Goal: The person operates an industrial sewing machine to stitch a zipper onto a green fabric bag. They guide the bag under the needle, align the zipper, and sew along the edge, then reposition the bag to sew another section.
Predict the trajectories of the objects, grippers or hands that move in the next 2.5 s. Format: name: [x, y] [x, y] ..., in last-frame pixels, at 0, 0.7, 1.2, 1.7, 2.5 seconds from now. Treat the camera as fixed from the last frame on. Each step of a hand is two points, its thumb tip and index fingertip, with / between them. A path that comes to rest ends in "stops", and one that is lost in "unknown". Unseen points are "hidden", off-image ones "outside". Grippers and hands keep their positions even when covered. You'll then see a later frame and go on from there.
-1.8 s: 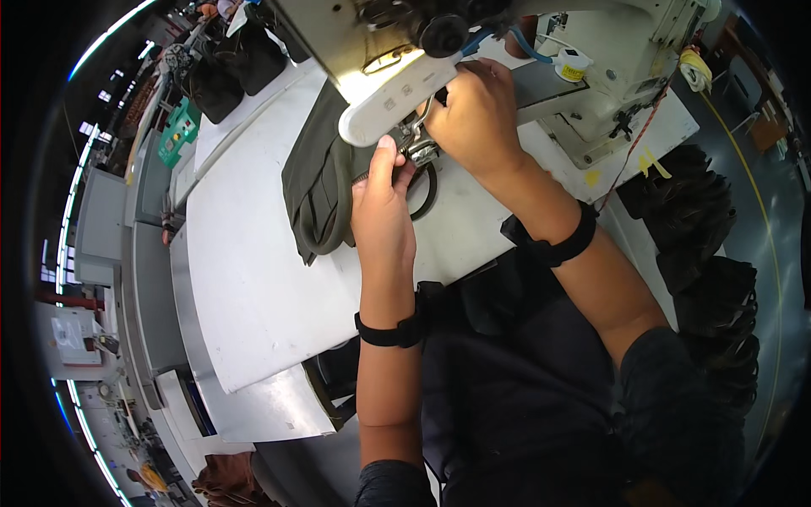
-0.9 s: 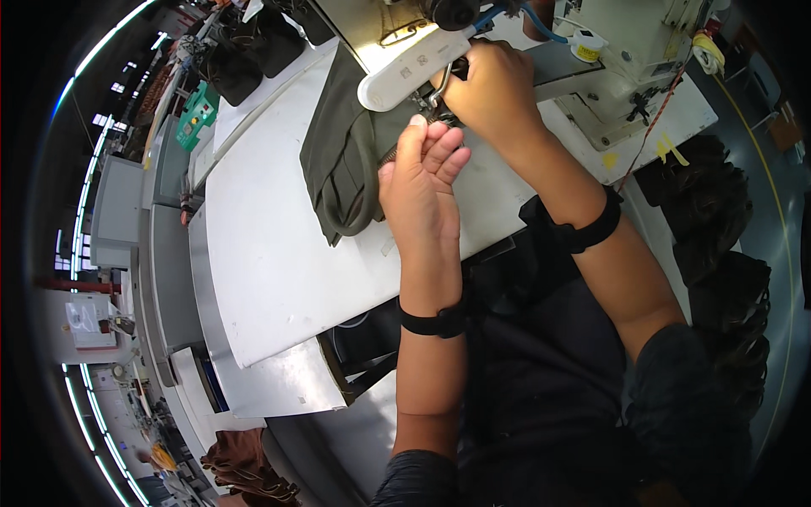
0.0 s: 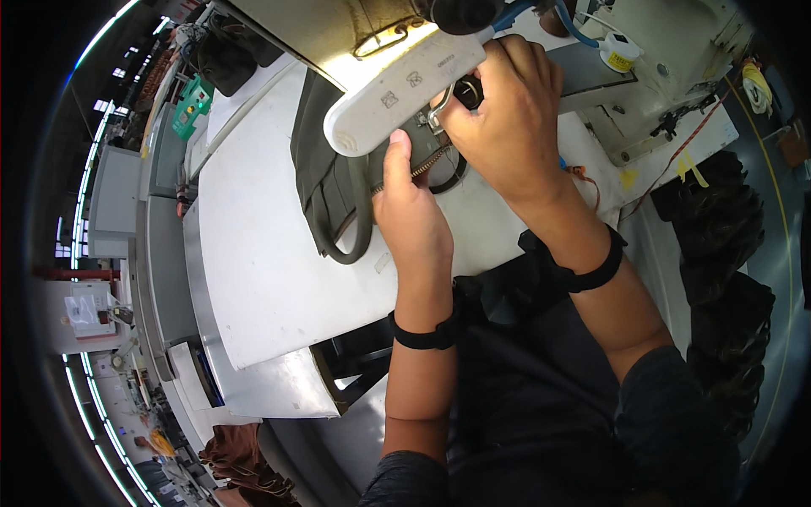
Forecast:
left hand: [394, 134]/[404, 121] [404, 135]/[420, 128] [400, 133]/[408, 117] [413, 135]/[422, 122] [422, 130]/[434, 129]
right hand: [440, 84]/[463, 70] [454, 79]/[484, 76] [447, 83]/[474, 71] [463, 95]/[477, 75] [457, 95]/[475, 75]

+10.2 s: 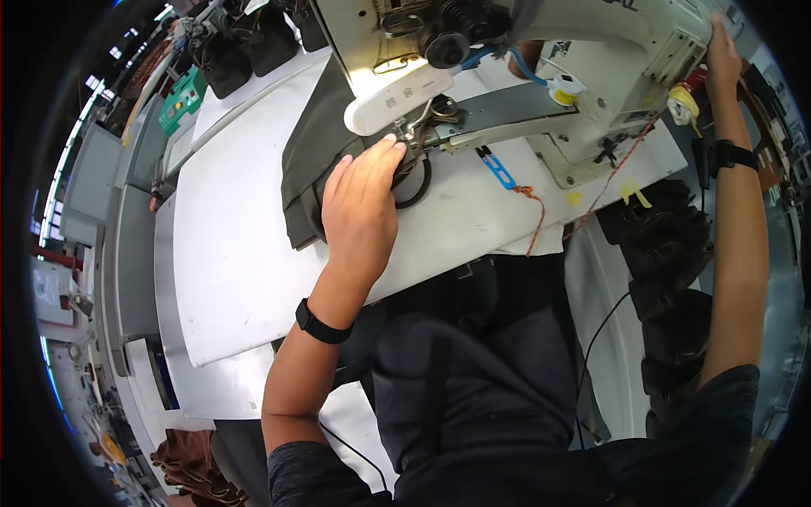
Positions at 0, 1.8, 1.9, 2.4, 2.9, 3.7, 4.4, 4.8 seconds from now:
olive green fabric bag with zipper: [324, 158] [325, 163] [319, 165] [325, 168] [319, 161] [319, 167] [322, 163] [346, 168]
left hand: [375, 184]/[403, 147] [368, 184]/[393, 148] [365, 185]/[390, 148] [365, 185]/[395, 150] [367, 185]/[395, 152] [372, 177]/[390, 151] [369, 145]/[372, 132] [313, 152]/[293, 134]
right hand: [715, 23]/[710, 24] [416, 150]/[407, 162] [414, 152]/[404, 164] [419, 141]/[428, 155] [410, 145]/[403, 180] [412, 152]/[403, 170] [419, 142]/[402, 165] [423, 140]/[408, 162]

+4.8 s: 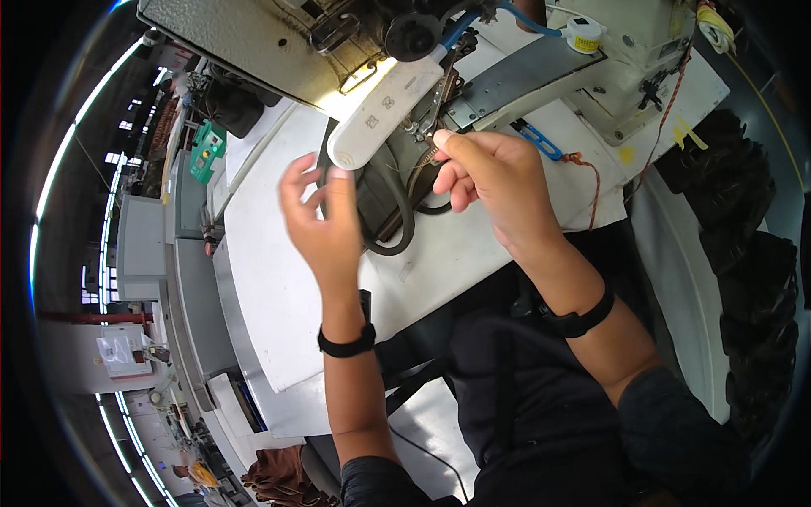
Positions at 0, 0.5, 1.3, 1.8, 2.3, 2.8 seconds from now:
olive green fabric bag with zipper: [374, 184] [349, 184] stops
left hand: [339, 172]/[314, 159] [410, 180]/[418, 153] [417, 166]/[418, 154] stops
right hand: [448, 132]/[439, 160] [438, 132]/[448, 162] [446, 133]/[464, 158] [437, 116]/[439, 122] stops

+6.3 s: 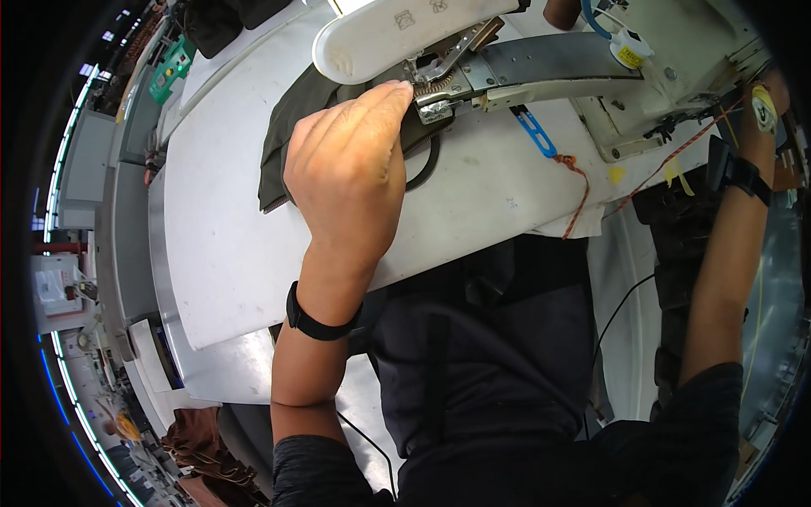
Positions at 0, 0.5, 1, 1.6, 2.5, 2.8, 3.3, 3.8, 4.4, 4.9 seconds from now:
olive green fabric bag with zipper: [310, 127] [311, 124] [307, 110] [320, 116] [419, 220] [414, 222] [417, 232] [408, 226] [427, 240] [419, 230]
left hand: [384, 116]/[406, 92] [387, 114]/[406, 92] [402, 118]/[413, 98] [369, 104]/[397, 54] [383, 107]/[370, 104] [397, 95]/[395, 96] [394, 93]/[399, 102] [389, 95]/[394, 103] [401, 96]/[408, 110] [401, 87]/[412, 103]

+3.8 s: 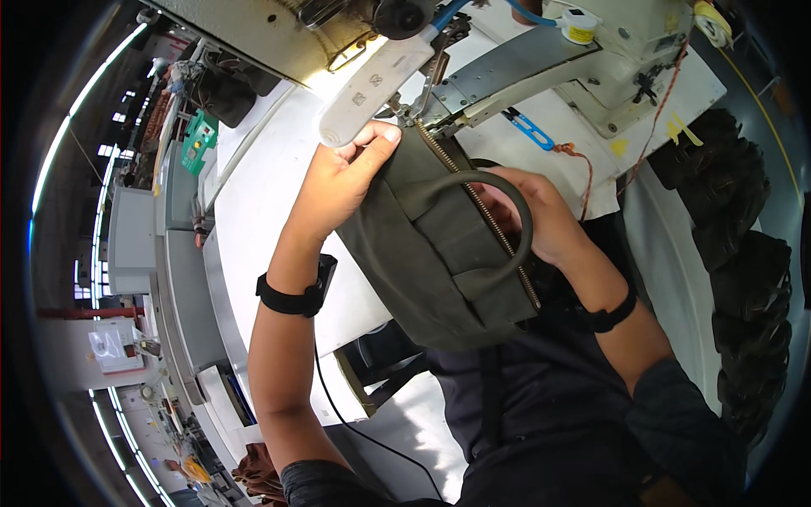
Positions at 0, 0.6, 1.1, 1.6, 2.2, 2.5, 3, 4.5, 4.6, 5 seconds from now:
olive green fabric bag with zipper: [433, 238] [446, 245] [439, 239] [438, 242] [438, 241] [435, 230] [423, 231] stops
left hand: [391, 135]/[399, 140] [399, 134]/[410, 143] [397, 126]/[411, 137] [394, 126]/[404, 125] [386, 118]/[398, 125] [383, 107]/[393, 101] [378, 94]/[392, 92] [453, 288]/[467, 279] [452, 287]/[466, 279] [468, 285]/[479, 290]
right hand: [482, 177]/[466, 188] [456, 204]/[464, 227] [470, 230]/[494, 254] [459, 233]/[478, 252] [464, 217]/[490, 248] [457, 188]/[482, 221] [455, 176]/[459, 197] [477, 263]/[487, 293] [477, 262]/[487, 293] [485, 255]/[505, 287]

